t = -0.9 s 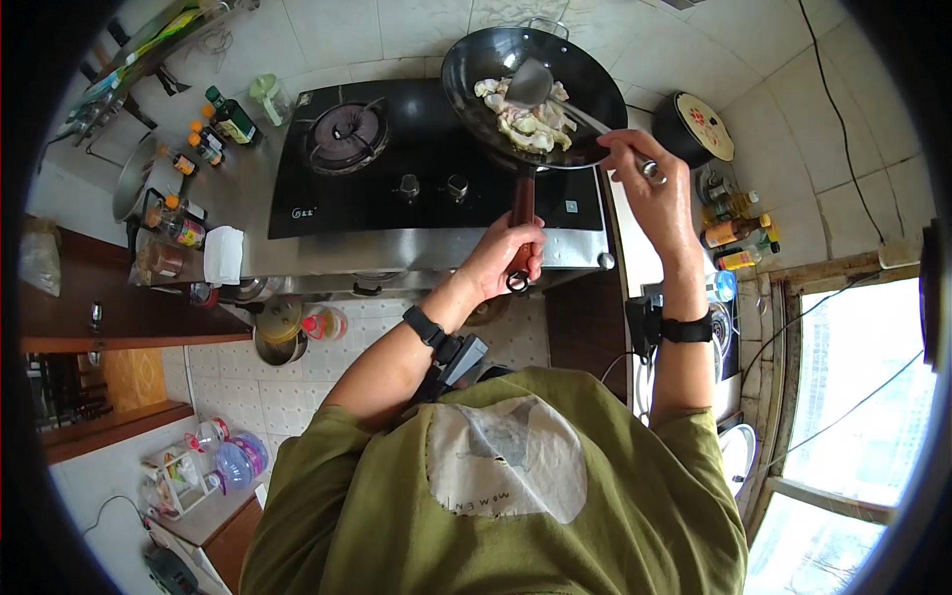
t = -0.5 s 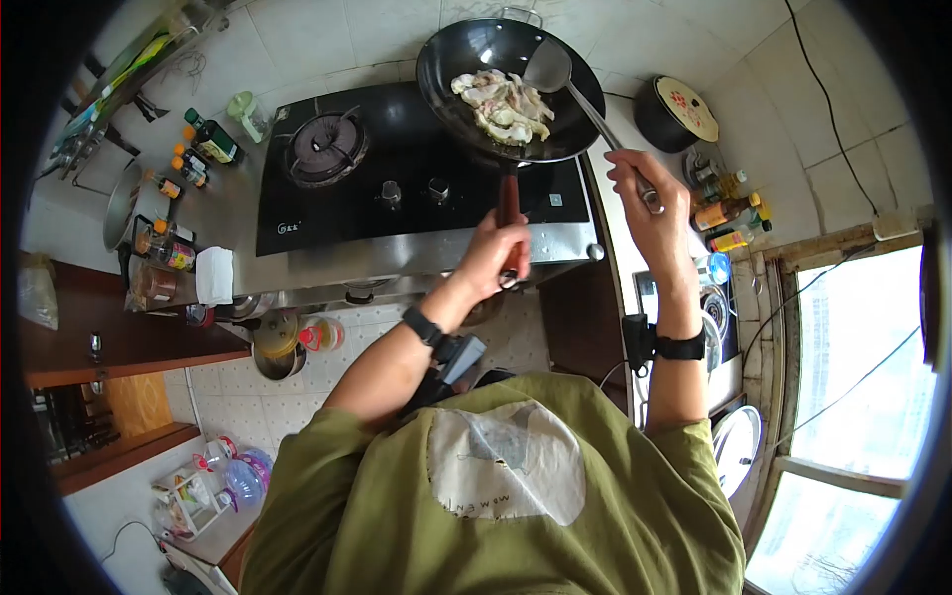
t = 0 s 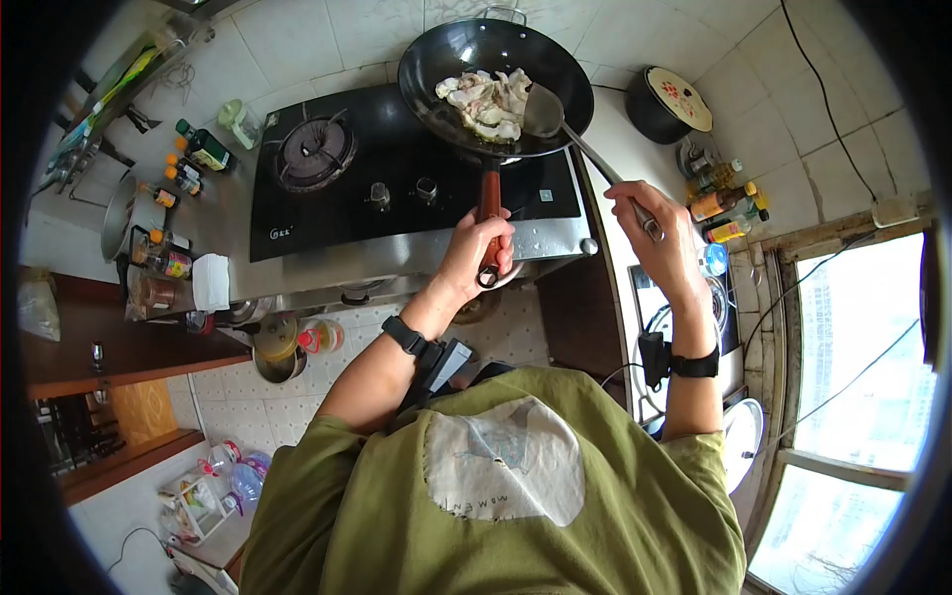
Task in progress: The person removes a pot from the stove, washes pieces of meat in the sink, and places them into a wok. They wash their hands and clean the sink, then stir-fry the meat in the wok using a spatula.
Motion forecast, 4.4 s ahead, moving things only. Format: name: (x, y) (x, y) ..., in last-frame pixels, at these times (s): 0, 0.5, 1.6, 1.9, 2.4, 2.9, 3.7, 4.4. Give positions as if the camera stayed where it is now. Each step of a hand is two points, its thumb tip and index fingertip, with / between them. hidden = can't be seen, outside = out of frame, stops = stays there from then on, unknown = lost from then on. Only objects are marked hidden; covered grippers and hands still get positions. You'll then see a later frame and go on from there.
metal spatula: (586, 152) (544, 113) (525, 85) (512, 93) (564, 135) (571, 149) (547, 158) (547, 158)
left hand: (510, 227)/(508, 217) (499, 214)/(501, 218) (493, 229)/(496, 233) (474, 227)/(475, 218) (486, 220)/(490, 215) (479, 222)/(486, 221) (496, 240)/(493, 237) (423, 236)/(437, 238)
right hand: (620, 205)/(616, 195) (574, 162)/(569, 151) (560, 139)/(552, 128) (557, 139)/(550, 129) (614, 192)/(605, 180) (631, 212)/(617, 199) (585, 204)/(578, 170) (576, 308)/(576, 302)

